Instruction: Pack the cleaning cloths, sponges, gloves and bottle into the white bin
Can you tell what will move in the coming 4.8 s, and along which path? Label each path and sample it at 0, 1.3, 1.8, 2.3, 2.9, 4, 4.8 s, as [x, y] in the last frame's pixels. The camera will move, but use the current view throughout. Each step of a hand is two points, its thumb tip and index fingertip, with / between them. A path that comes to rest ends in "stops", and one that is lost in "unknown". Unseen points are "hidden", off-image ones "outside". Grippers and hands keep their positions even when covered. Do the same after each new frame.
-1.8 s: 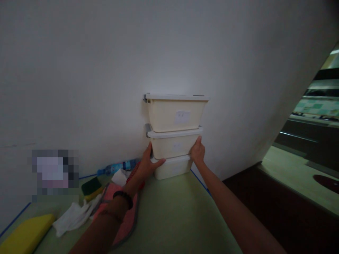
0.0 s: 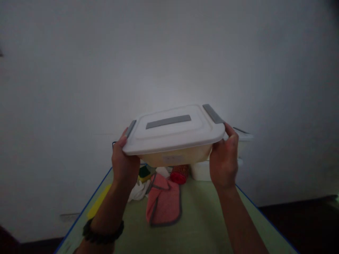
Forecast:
cream plastic bin: [174, 155] [167, 221] [161, 220] [162, 219] [160, 220] stops
white bin lid with grey handle: [173, 128] [166, 185] [162, 185] [162, 186] stops
right hand: [232, 142]/[223, 125] [190, 171]/[195, 181] [188, 173]/[189, 176] [189, 174]/[192, 180] [189, 173]/[192, 182] [190, 173]/[195, 188] [190, 172]/[199, 189]

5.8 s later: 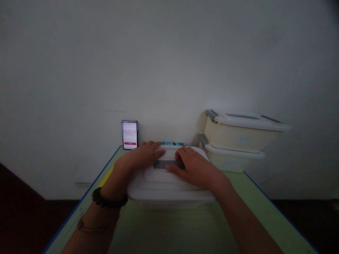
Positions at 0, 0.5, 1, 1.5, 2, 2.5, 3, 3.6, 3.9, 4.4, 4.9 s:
cream plastic bin: [171, 204] [175, 200] [174, 191] [169, 193] [168, 178] [154, 175] [164, 176] [231, 174] [255, 190] [249, 195] [257, 194]
white bin lid with grey handle: [171, 171] [180, 161] [189, 147] [225, 152] [286, 183] [250, 205] [258, 234] stops
left hand: [162, 153]/[162, 147] [165, 135]/[164, 129] [166, 127]/[158, 113] [178, 133]/[171, 117] [164, 150]/[159, 141] [149, 150]/[146, 156] [154, 150]/[152, 156] [183, 145]/[186, 137] [206, 167]/[210, 157] [206, 169]/[203, 162] [199, 166]/[195, 167]
right hand: [169, 167]/[177, 163] [175, 160]/[187, 155] [183, 146]/[191, 142] [208, 132]/[221, 154] [256, 154]/[269, 174] [237, 184]/[244, 197] [235, 168]/[222, 176] [272, 161]/[251, 150] [283, 170]/[263, 164] [258, 163]/[254, 159] [236, 174]/[243, 184]

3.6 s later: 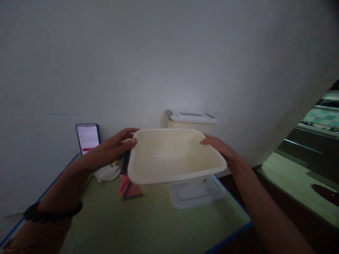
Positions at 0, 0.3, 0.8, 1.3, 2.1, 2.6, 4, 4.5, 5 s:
cream plastic bin: [175, 158] [195, 168] [194, 173] [194, 169] stops
pink cloth with grey trim: [130, 188] [130, 188] [130, 188] [130, 188] [136, 177] [129, 186] [144, 190] [142, 192] [142, 197]
white disposable gloves: [108, 172] [108, 172] [108, 172] [108, 172] [109, 172] [100, 169] [114, 188] [114, 191] [112, 188]
left hand: [136, 141]/[142, 135] [160, 157]/[165, 149] [162, 160]/[162, 155] [156, 158]/[156, 160] [104, 182]/[106, 174] [91, 169]/[89, 165] [107, 184]/[114, 178] [114, 188]/[116, 184] [109, 180]/[110, 177]
right hand: [201, 144]/[192, 139] [212, 150]/[204, 149] [198, 148]/[197, 146] [182, 158]/[187, 165] [128, 186]/[128, 178] [125, 195]/[124, 193] [129, 190]/[131, 178] [133, 179]/[136, 169] [136, 180]/[134, 175]

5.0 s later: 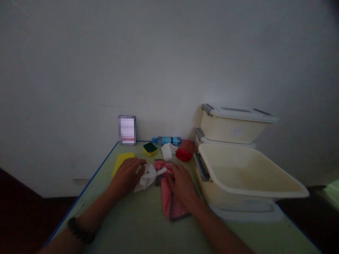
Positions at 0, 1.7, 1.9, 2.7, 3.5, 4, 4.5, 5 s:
pink cloth with grey trim: [174, 192] [139, 172] [144, 173] [168, 187] [154, 180] [149, 182] [149, 166] [147, 164]
white disposable gloves: [148, 177] [141, 192] stops
right hand: [168, 174]/[166, 168] [170, 182]/[166, 179] [165, 181]/[164, 168] [174, 170]/[166, 174] [168, 171]/[165, 164] [176, 171]/[166, 171] [173, 172]/[166, 164] [177, 164]/[173, 160]

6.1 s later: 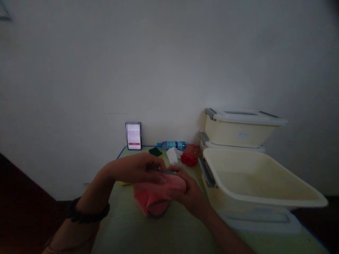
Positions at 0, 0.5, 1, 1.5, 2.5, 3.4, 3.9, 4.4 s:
pink cloth with grey trim: [158, 192] [162, 158] [176, 164] [161, 160] [167, 146] [169, 172] [166, 165] [165, 171]
left hand: [164, 182]/[164, 183] [140, 132]/[136, 134] [134, 132]/[132, 134] [146, 136]/[138, 141] [130, 126]/[127, 127] [163, 153]/[172, 153] [154, 148]/[154, 136] [148, 152]/[143, 144]
right hand: [167, 192]/[167, 182] [176, 143]/[183, 143] [208, 124]/[217, 119] [187, 142]/[203, 145] [204, 127]/[207, 129] [171, 137]/[164, 139] [174, 144]/[162, 138] [191, 143]/[183, 137]

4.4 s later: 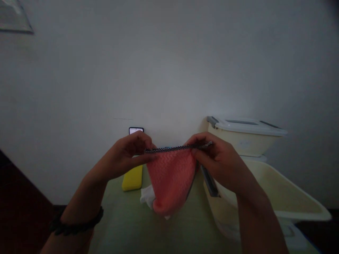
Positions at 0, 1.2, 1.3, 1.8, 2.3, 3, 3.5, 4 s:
pink cloth with grey trim: [171, 178] [170, 176] [159, 180] [166, 193] [167, 195] [184, 188] [203, 174] [192, 189]
left hand: [154, 159]/[150, 151] [147, 148]/[140, 142] [148, 146]/[142, 141] [165, 164]/[170, 157] [169, 164]/[167, 158] [172, 167]/[171, 167] [152, 188]/[154, 190] [158, 182]/[169, 164]
right hand: [195, 152]/[188, 146] [192, 149]/[198, 150] [189, 156]/[193, 152] [174, 165]/[173, 162] [179, 162]/[175, 158] [220, 129]/[218, 130] [235, 123]/[233, 124] [181, 147]/[179, 148]

